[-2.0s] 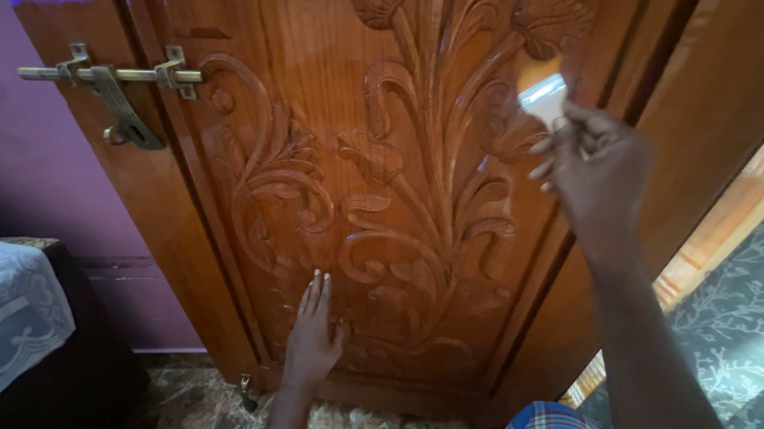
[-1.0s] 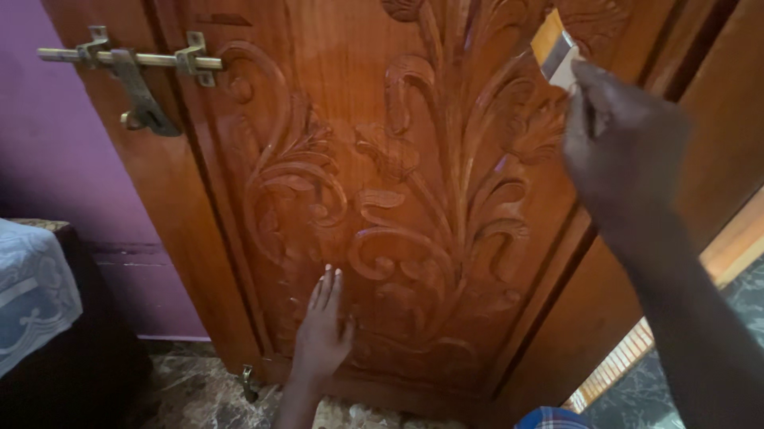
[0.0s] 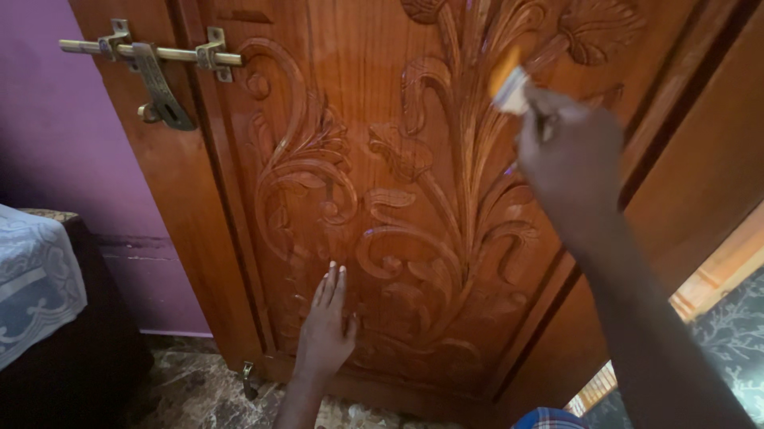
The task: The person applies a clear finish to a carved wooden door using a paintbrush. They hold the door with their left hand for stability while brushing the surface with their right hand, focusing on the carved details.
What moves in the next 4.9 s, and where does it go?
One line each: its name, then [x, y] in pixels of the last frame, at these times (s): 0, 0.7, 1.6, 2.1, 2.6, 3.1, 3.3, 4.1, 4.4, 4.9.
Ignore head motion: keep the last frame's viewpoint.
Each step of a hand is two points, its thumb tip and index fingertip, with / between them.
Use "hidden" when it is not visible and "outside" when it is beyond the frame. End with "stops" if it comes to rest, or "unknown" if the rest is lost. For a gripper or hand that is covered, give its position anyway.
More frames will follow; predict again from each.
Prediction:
flat paintbrush with orange bristles and wooden handle: [516, 97] [529, 40] [515, 44] [506, 46] [493, 36] [478, 24] [477, 18] [466, 45] [460, 62] hidden
right hand: [529, 114]/[523, 94] [562, 35]/[548, 27] outside/[591, 5] [528, 47]/[523, 37] unknown

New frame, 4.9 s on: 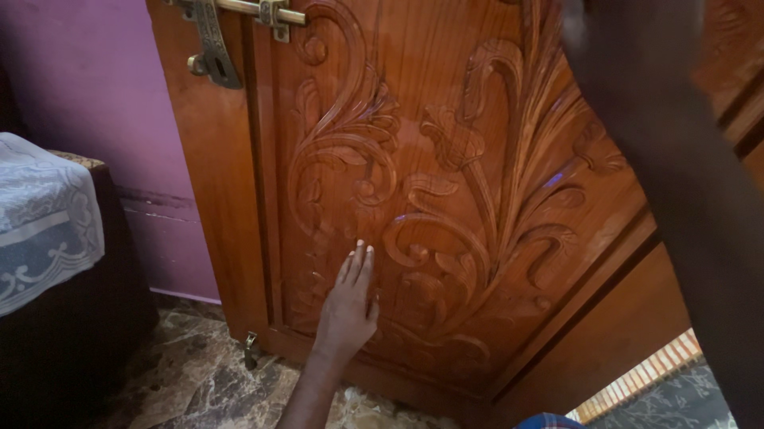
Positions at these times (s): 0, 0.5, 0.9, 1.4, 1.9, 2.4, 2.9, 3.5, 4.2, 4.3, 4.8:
flat paintbrush with orange bristles and wooden handle: hidden hidden hidden [524, 11] [515, 8] [507, 5] [536, 10] [493, 33] [532, 40] [538, 52] [539, 101]
right hand: outside/[584, 8] outside/[558, 15] outside/[563, 8] [556, 44]/[541, 24] outside/[591, 2] [536, 40]/[528, 20] [553, 47]/[552, 34] [524, 52]/[516, 38] [575, 55]/[554, 49] [561, 79]/[552, 65] [556, 119]/[552, 112]

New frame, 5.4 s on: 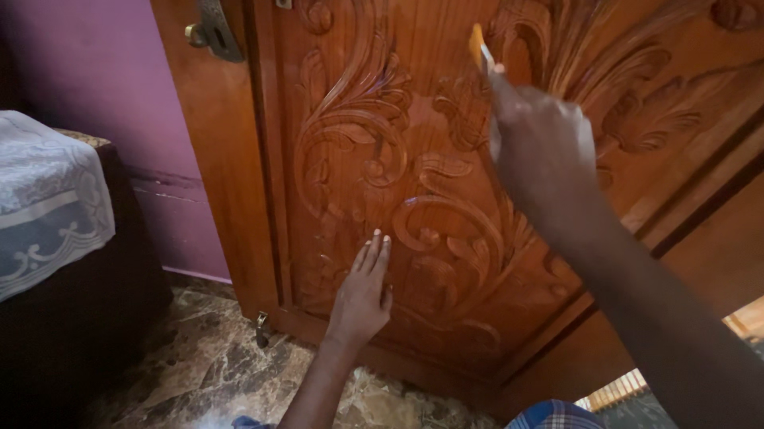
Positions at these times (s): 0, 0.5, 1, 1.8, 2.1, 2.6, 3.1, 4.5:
flat paintbrush with orange bristles and wooden handle: [489, 66] [539, 92] [517, 121] [541, 100] [545, 79] [536, 160] [530, 221] [533, 204]
right hand: [513, 113]/[500, 70] [552, 126]/[549, 93] [530, 144]/[525, 120] [547, 135]/[552, 101] [553, 128]/[554, 91] [555, 209]/[550, 166] [552, 269]/[552, 241] [550, 240]/[541, 216]

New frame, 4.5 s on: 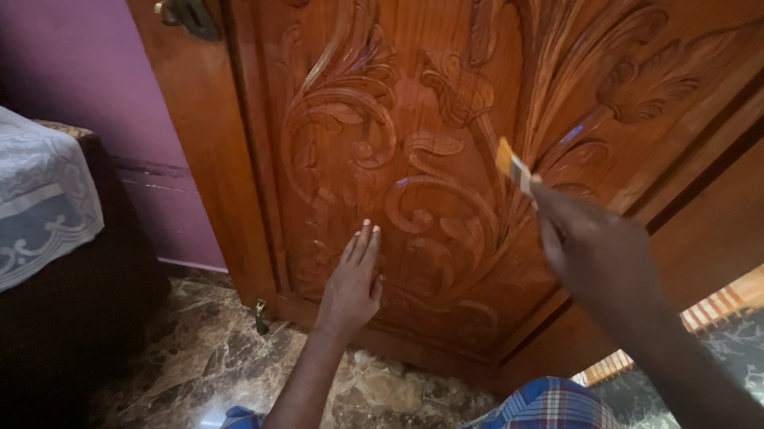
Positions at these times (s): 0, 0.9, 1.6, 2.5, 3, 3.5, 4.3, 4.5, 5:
flat paintbrush with orange bristles and wooden handle: [524, 180] [481, 185] [504, 207] [454, 183] [501, 233] [475, 204] [469, 174] [483, 120] [493, 131]
right hand: [542, 217]/[532, 193] [496, 236]/[496, 202] [525, 261]/[519, 214] [491, 215]/[466, 186] [548, 288]/[523, 247] [508, 244]/[486, 213] [498, 211]/[485, 188] [516, 166]/[499, 140] [528, 157]/[500, 134]

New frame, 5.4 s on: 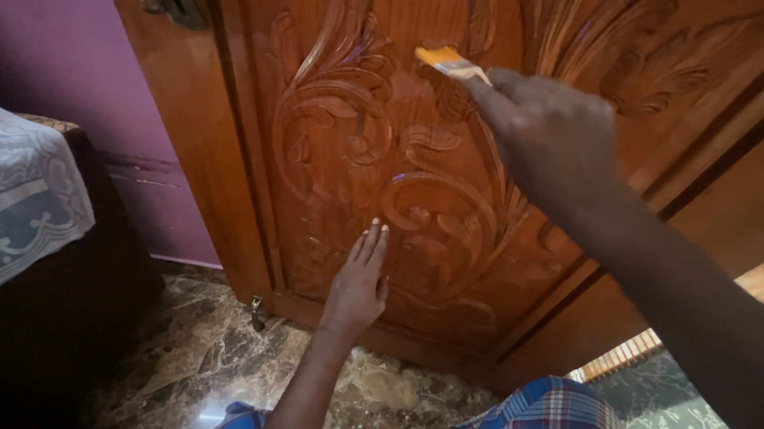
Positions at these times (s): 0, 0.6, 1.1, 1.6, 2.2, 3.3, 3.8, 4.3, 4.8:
flat paintbrush with orange bristles and wooden handle: [463, 72] [443, 60] [445, 37] [458, 24] [465, 33] [457, 21] [453, 28] [441, 42] [431, 66]
right hand: [497, 100]/[475, 78] [478, 91]/[463, 71] [490, 61]/[472, 55] [492, 47]/[480, 38] [509, 37]/[495, 33] [486, 20]/[475, 15] [491, 29]/[478, 26] [458, 86]/[458, 60] [442, 98]/[440, 82]

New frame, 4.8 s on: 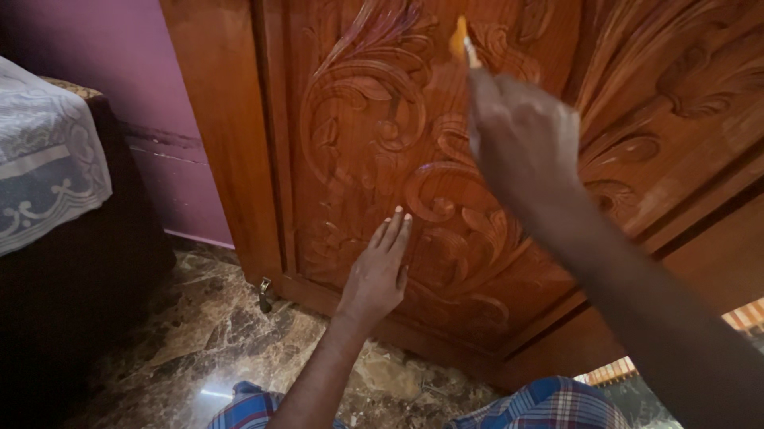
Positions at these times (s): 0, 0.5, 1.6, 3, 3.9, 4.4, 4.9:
flat paintbrush with orange bristles and wooden handle: [473, 57] [475, 83] [522, 135] [732, 189] [581, 176] [557, 219] [546, 236]
left hand: [401, 266]/[406, 216] [400, 264]/[406, 215] [403, 265]/[408, 215] [390, 276]/[394, 226] [398, 271]/[407, 226] stops
right hand: [481, 91]/[480, 75] [507, 118]/[488, 95] [528, 180]/[529, 154] [722, 253]/[710, 248] [605, 209]/[604, 197] [584, 245]/[578, 230] [576, 257]/[566, 246]

